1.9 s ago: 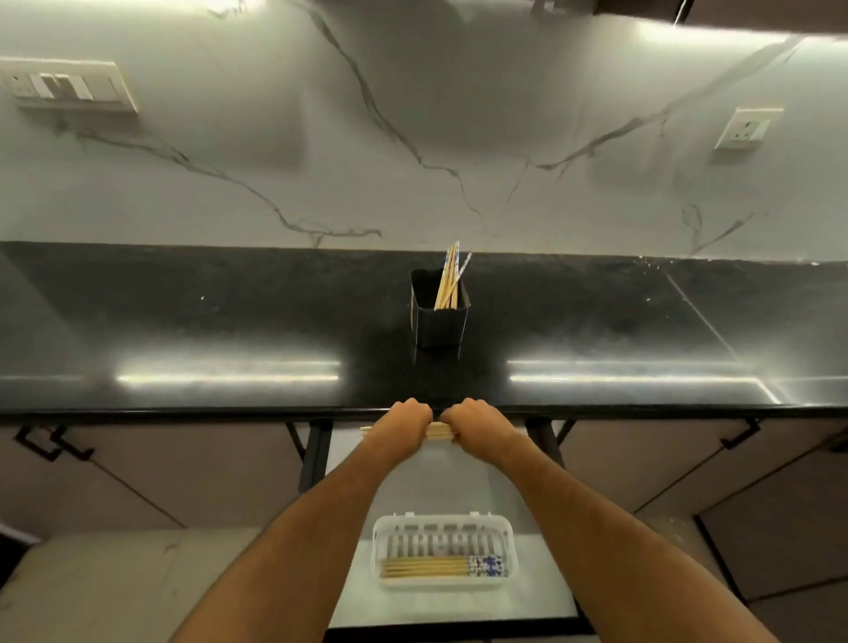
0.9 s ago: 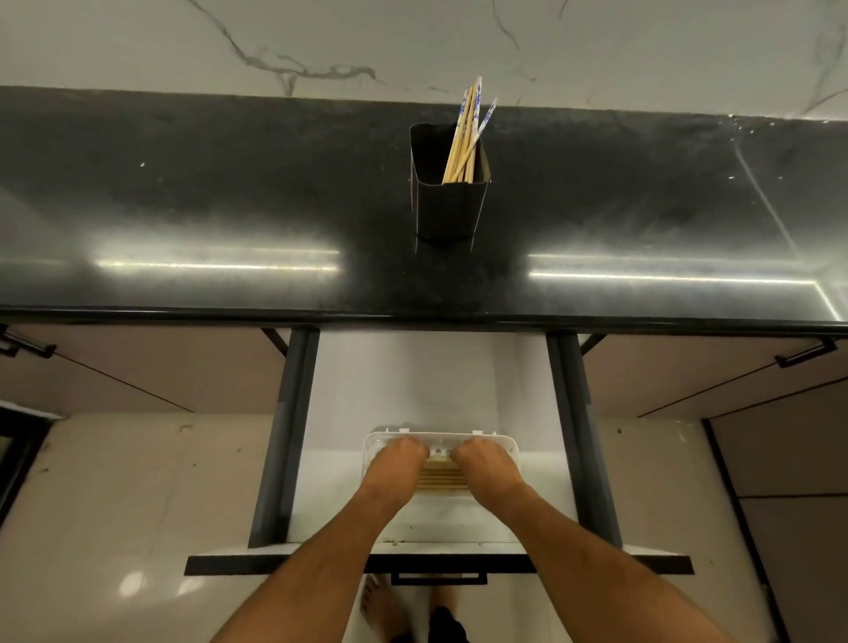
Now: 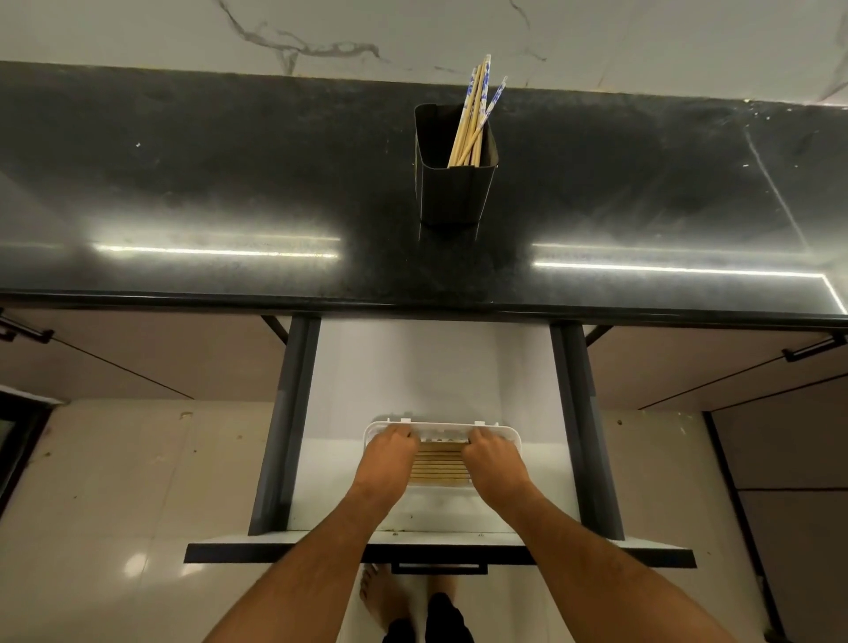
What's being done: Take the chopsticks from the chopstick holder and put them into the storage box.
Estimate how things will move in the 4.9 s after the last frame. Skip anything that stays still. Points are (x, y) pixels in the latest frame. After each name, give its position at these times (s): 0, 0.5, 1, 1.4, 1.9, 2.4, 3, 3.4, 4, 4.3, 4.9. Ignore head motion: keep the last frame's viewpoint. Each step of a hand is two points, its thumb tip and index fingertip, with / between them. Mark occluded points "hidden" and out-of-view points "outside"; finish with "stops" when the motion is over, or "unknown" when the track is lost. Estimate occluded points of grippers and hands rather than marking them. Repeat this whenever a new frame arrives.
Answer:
white plastic storage box: (443, 456) (443, 456) (443, 456) (442, 462) (440, 461) (440, 477) hidden hidden hidden hidden hidden
left hand: (411, 451)/(419, 434) (414, 461)/(418, 430) (415, 451)/(417, 430) (354, 427)/(369, 437) (363, 425)/(379, 436) (394, 328)/(385, 315) (450, 117)/(445, 112) (457, 123)/(461, 129) (455, 132)/(463, 135) stops
right hand: (471, 463)/(468, 445) (467, 468)/(464, 442) (471, 445)/(475, 435) (535, 422)/(520, 440) (516, 420)/(508, 439) (485, 344)/(500, 326) (471, 142)/(474, 137) (467, 121)/(470, 121) (462, 121)/(463, 120) (462, 123)/(466, 120) (454, 133)/(459, 131)

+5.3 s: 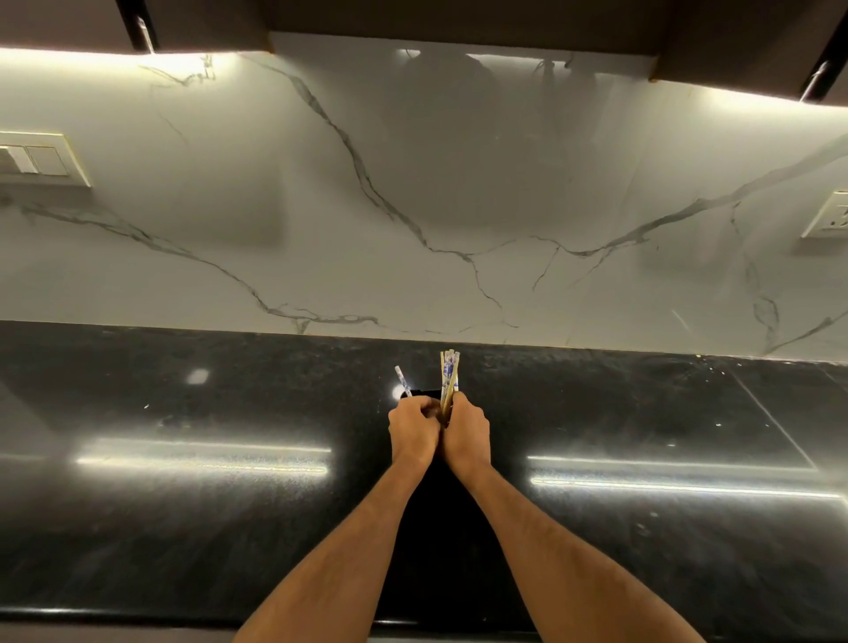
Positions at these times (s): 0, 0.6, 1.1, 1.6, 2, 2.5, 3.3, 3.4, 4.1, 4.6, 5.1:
bundle of wooden chopsticks with blue-white tops: (445, 403) (450, 384) (463, 379) (436, 415) (411, 417) (417, 429) (451, 478) (455, 479) (454, 495) (447, 511) (459, 493)
left hand: (430, 413)/(440, 407) (444, 387)/(444, 383) (460, 400)/(472, 394) (437, 446)/(454, 446) (418, 445)/(444, 438) (423, 462)/(444, 458) (442, 512)/(471, 511) (446, 516)/(475, 514) (449, 533)/(475, 537) (441, 554)/(468, 561) (441, 538)/(460, 528)
right hand: (448, 409)/(446, 412) (442, 386)/(445, 373) (456, 370)/(462, 364) (475, 380)/(464, 386) (473, 411)/(452, 353) (451, 464)/(417, 421) (457, 408)/(491, 336) (460, 405)/(492, 323) (457, 421)/(491, 334) (459, 432)/(489, 348) (491, 430)/(518, 361)

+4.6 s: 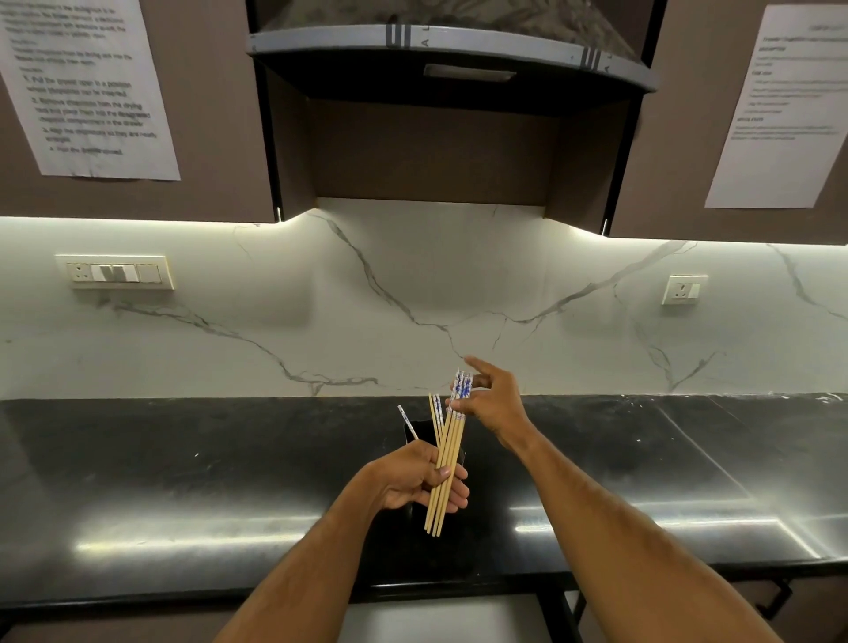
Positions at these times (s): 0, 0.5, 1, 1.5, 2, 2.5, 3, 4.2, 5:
bundle of wooden chopsticks with blue-white tops: (448, 453) (453, 441) (452, 502) (446, 595) outside outside outside hidden hidden
left hand: (446, 475)/(462, 480) (446, 465)/(456, 462) (445, 526)/(447, 524) (419, 607)/(423, 601) outside outside outside outside (430, 474)/(427, 457)
right hand: (451, 407)/(463, 362) (468, 403)/(478, 366) (471, 465)/(495, 424) (473, 598)/(460, 586) outside outside outside outside (453, 483)/(460, 448)

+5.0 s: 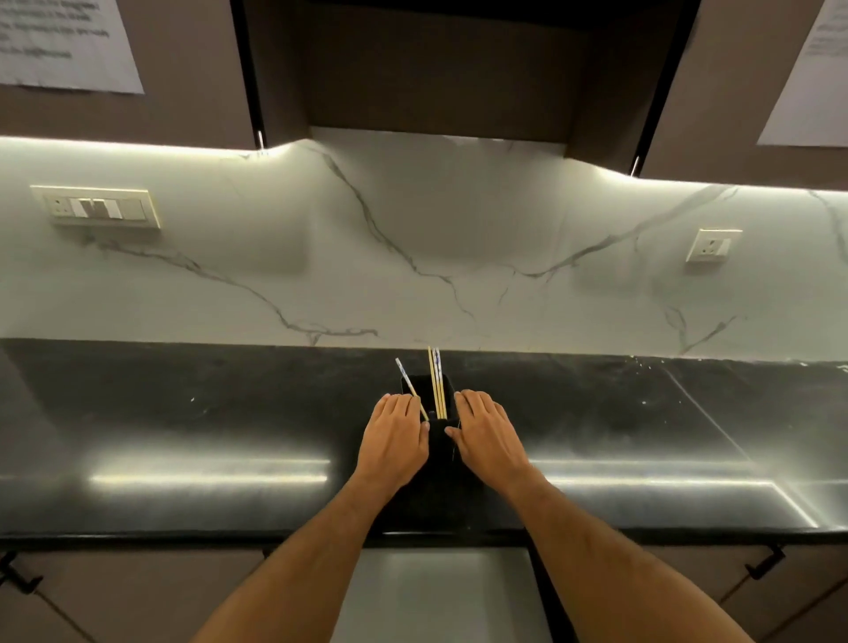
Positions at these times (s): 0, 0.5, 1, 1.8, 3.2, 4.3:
bundle of wooden chopsticks with blue-white tops: (439, 396) (439, 396) (438, 388) (430, 378) (429, 354) (416, 316)
left hand: (424, 422)/(421, 406) (419, 358)/(413, 345) (402, 355)/(401, 358) (418, 348)/(419, 343) (433, 349)/(440, 350) (411, 302)/(415, 299)
right hand: (447, 432)/(456, 398) (437, 362)/(445, 337) (427, 359)/(444, 336) (421, 348)/(425, 338) (456, 238)/(459, 248) (457, 353)/(455, 346)

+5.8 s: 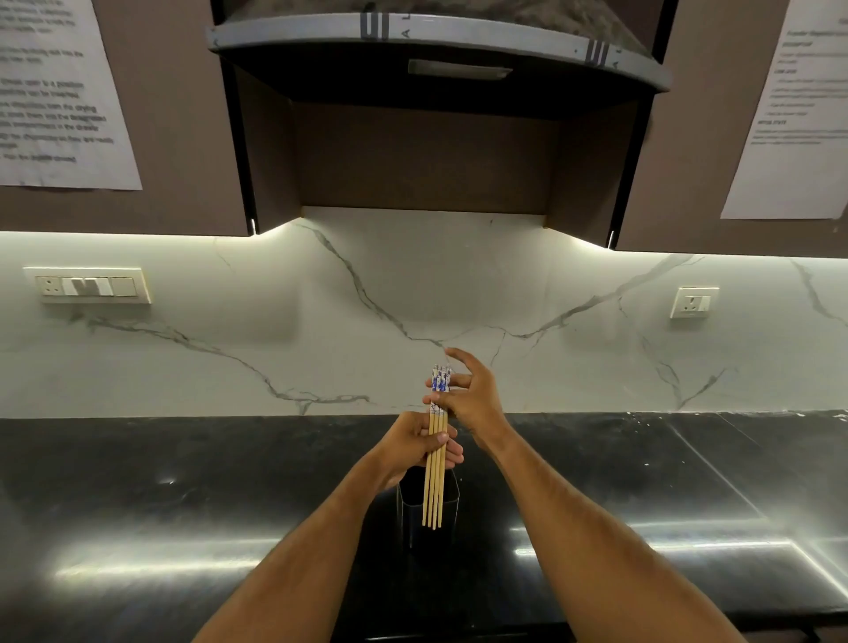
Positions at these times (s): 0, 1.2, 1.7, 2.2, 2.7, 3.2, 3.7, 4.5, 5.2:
bundle of wooden chopsticks with blue-white tops: (436, 448) (451, 464) (440, 504) (449, 559) outside outside outside hidden hidden
left hand: (443, 435)/(453, 437) (454, 476)/(463, 474) (440, 521)/(442, 518) (424, 569)/(428, 564) outside outside outside outside outside
right hand: (429, 396)/(443, 358) (458, 408)/(466, 374) (466, 459)/(480, 413) (478, 558)/(472, 557) outside outside outside outside outside

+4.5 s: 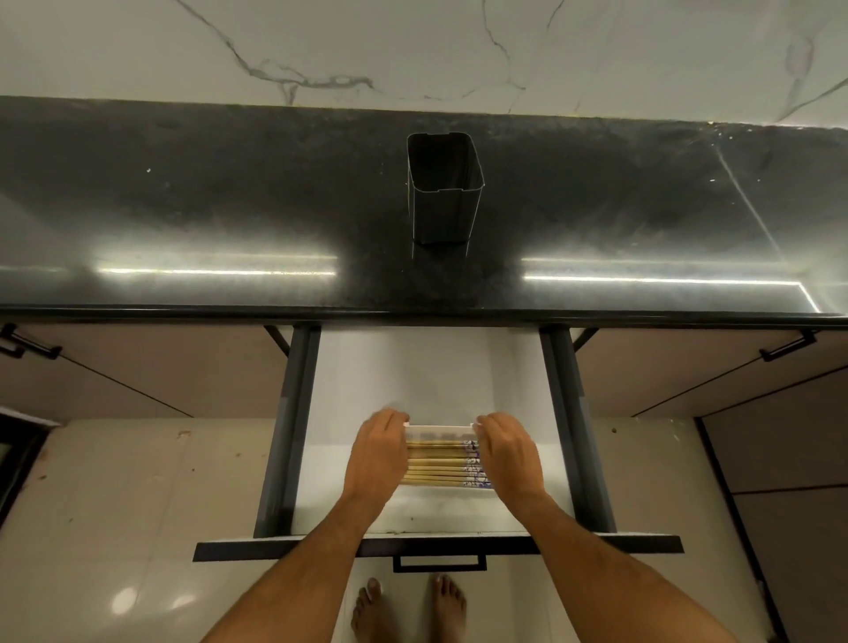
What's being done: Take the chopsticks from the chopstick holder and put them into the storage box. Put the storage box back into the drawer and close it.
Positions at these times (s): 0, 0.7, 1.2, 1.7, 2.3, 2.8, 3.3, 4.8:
kitchen drawer with white interior and black handle: (432, 437) (432, 437) (432, 437) (432, 437) (432, 437) (432, 437) (436, 431) (432, 341)
left hand: (409, 434)/(409, 419) (364, 443)/(377, 450) (366, 436)/(375, 441) (419, 445)/(402, 419) (419, 600)/(403, 545) (424, 638)/(419, 587) (424, 588)/(437, 545) (421, 377)/(428, 350)
right hand: (475, 439)/(479, 430) (507, 436)/(502, 444) (503, 433)/(503, 442) (469, 446)/(485, 414) (453, 608)/(473, 555) (439, 629)/(448, 592) (468, 617)/(451, 587) (448, 359)/(441, 350)

